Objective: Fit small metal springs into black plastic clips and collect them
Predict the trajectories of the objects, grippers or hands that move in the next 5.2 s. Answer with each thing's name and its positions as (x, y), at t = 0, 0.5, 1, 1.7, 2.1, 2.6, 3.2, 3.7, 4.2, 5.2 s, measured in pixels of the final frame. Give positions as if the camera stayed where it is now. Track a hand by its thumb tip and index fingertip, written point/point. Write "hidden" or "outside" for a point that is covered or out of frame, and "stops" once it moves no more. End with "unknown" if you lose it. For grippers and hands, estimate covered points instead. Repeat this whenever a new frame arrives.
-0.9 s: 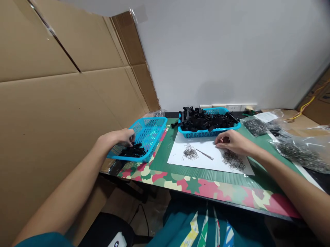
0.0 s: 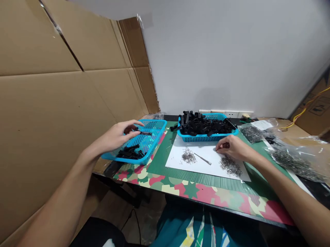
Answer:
black plastic clip: (140, 132) (190, 149) (195, 162) (199, 166) (197, 165) (196, 166) (198, 166) (199, 166) (199, 165) (197, 164)
thin metal pick tool: (203, 158) (203, 158) (203, 158) (203, 158) (203, 158) (203, 158) (207, 144) (203, 152) (205, 150) (208, 146)
left hand: (143, 133)/(144, 130) (191, 154)/(192, 159) (199, 165)/(200, 162) (203, 170)/(198, 178) (202, 167)/(196, 178) (198, 165)/(197, 175) (199, 168)/(201, 170) (200, 169)/(202, 170) (200, 170)/(201, 174) (198, 165)/(199, 157)
right hand: (217, 150)/(217, 153) (213, 147)/(216, 149) (205, 156)/(209, 157) (206, 160)/(209, 163) (205, 159)/(208, 163) (206, 155)/(206, 158) (213, 150)/(208, 148) (202, 153)/(204, 155) (203, 156)/(205, 158) (229, 147)/(228, 150)

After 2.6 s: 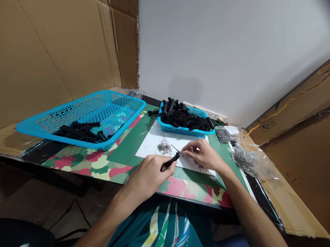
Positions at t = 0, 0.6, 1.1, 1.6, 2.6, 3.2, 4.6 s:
black plastic clip: (171, 162) (172, 162) (173, 162) (173, 161) (173, 160) (170, 153) (165, 147)
thin metal pick tool: (177, 150) (186, 141) (182, 149) (184, 147) (188, 143) stops
left hand: (174, 162)/(170, 172) (173, 164)/(174, 166) (174, 165)/(175, 166) (174, 166)/(174, 170) (173, 161)/(176, 153) (169, 158)/(173, 150) (166, 155)/(170, 149)
right hand: (183, 151)/(182, 154) (189, 147)/(185, 145) (179, 149)/(182, 151) (179, 152)/(181, 154) (204, 146)/(202, 149) (193, 145)/(191, 147) (176, 151)/(176, 154)

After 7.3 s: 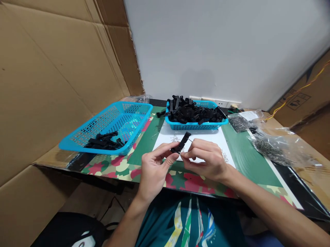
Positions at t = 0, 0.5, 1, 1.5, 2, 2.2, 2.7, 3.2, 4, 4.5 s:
black plastic clip: (181, 143) (182, 144) (181, 144) (181, 144) (186, 149) (178, 154) (188, 157) (189, 156) (185, 162) (185, 163)
thin metal pick tool: (190, 140) (190, 140) (190, 140) (190, 140) (190, 140) (190, 140) (193, 142) (194, 132) (188, 141) (191, 144)
left hand: (180, 153)/(180, 143) (180, 153)/(180, 144) (180, 154)/(179, 144) (179, 151)/(178, 144) (181, 151)/(183, 145) (183, 153)/(182, 148) (187, 159)/(187, 157) (186, 160)/(188, 157) (189, 161)/(190, 161) (189, 161)/(189, 165)
right hand: (185, 155)/(188, 163) (183, 157)/(186, 164) (184, 157)/(186, 164) (183, 155)/(182, 159) (191, 149)/(185, 153) (192, 149)/(188, 152) (194, 144)/(199, 145) (196, 137)/(197, 133) (184, 151)/(189, 150) (187, 154)/(193, 159)

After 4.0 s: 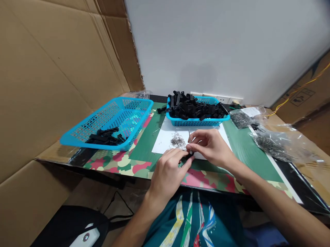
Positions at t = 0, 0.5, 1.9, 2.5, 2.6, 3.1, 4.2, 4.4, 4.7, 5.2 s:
black plastic clip: (186, 157) (186, 158) (186, 91) hidden hidden hidden hidden hidden hidden hidden
black plastic clip: hidden hidden hidden hidden hidden hidden (123, 101) (161, 125) (196, 149) (193, 147)
thin metal pick tool: (189, 137) (192, 139) (197, 140) stops
left hand: (190, 157)/(190, 157) (190, 156)/(189, 161) (192, 81)/(190, 80) (183, 82)/(181, 85) (172, 82)/(171, 86) (119, 124)/(121, 123) (126, 103)/(128, 98) (160, 123)/(161, 115) (194, 147)/(194, 142) (196, 152)/(196, 152)
right hand: (185, 146)/(190, 146) (188, 149)/(194, 154) (212, 131)/(209, 135) (214, 137)/(214, 139) (214, 137)/(214, 140) (216, 135)/(216, 139) (209, 135)/(210, 138) (211, 133)/(211, 136) stops

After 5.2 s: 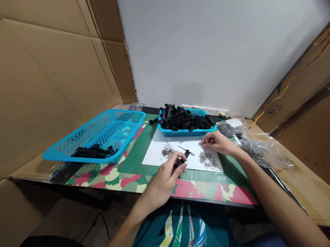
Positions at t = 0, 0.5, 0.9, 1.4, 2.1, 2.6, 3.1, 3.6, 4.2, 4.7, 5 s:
black plastic clip: (183, 158) (182, 157) (183, 157) (180, 154) (179, 154) (184, 167) (183, 165) stops
left hand: (186, 163)/(186, 163) (187, 163)/(185, 168) (187, 164)/(185, 169) (186, 161)/(187, 168) (183, 160)/(185, 167) (190, 169)/(189, 160) (191, 168)/(190, 170) (191, 165)/(191, 167) (189, 165)/(189, 160) (186, 167)/(187, 160) (187, 167)/(187, 159)
right hand: (202, 145)/(203, 147) (202, 144)/(202, 147) (201, 146)/(202, 148) (187, 163)/(187, 157) (184, 160)/(184, 163) (192, 153)/(195, 158) (191, 158)/(193, 162) (189, 157)/(193, 161) (189, 152)/(191, 156) (191, 154)/(190, 156) (197, 154)/(192, 156)

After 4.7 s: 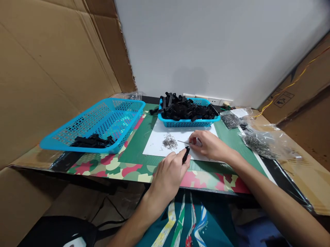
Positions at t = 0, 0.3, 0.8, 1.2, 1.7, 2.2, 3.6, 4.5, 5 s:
black plastic clip: (186, 155) (185, 155) (185, 154) (185, 154) (186, 154) (188, 156) (166, 142) (167, 143) (169, 143)
thin metal pick tool: (184, 142) (188, 141) (195, 137) (193, 138) (192, 140) (187, 133) hidden (180, 140) (180, 140)
left hand: (187, 157)/(187, 151) (188, 157)/(188, 149) (186, 157)/(186, 149) (187, 157)/(186, 149) (188, 157)/(187, 150) (190, 159)/(191, 150) (172, 147)/(176, 143) (174, 147)/(178, 143) (175, 147)/(179, 145)
right hand: (192, 145)/(191, 147) (198, 145)/(193, 147) (190, 139)/(192, 137) (188, 142)/(192, 139) (190, 145)/(192, 142) (191, 138)/(186, 137) (181, 145)/(179, 145) (186, 145)/(181, 149) (184, 149)/(181, 153)

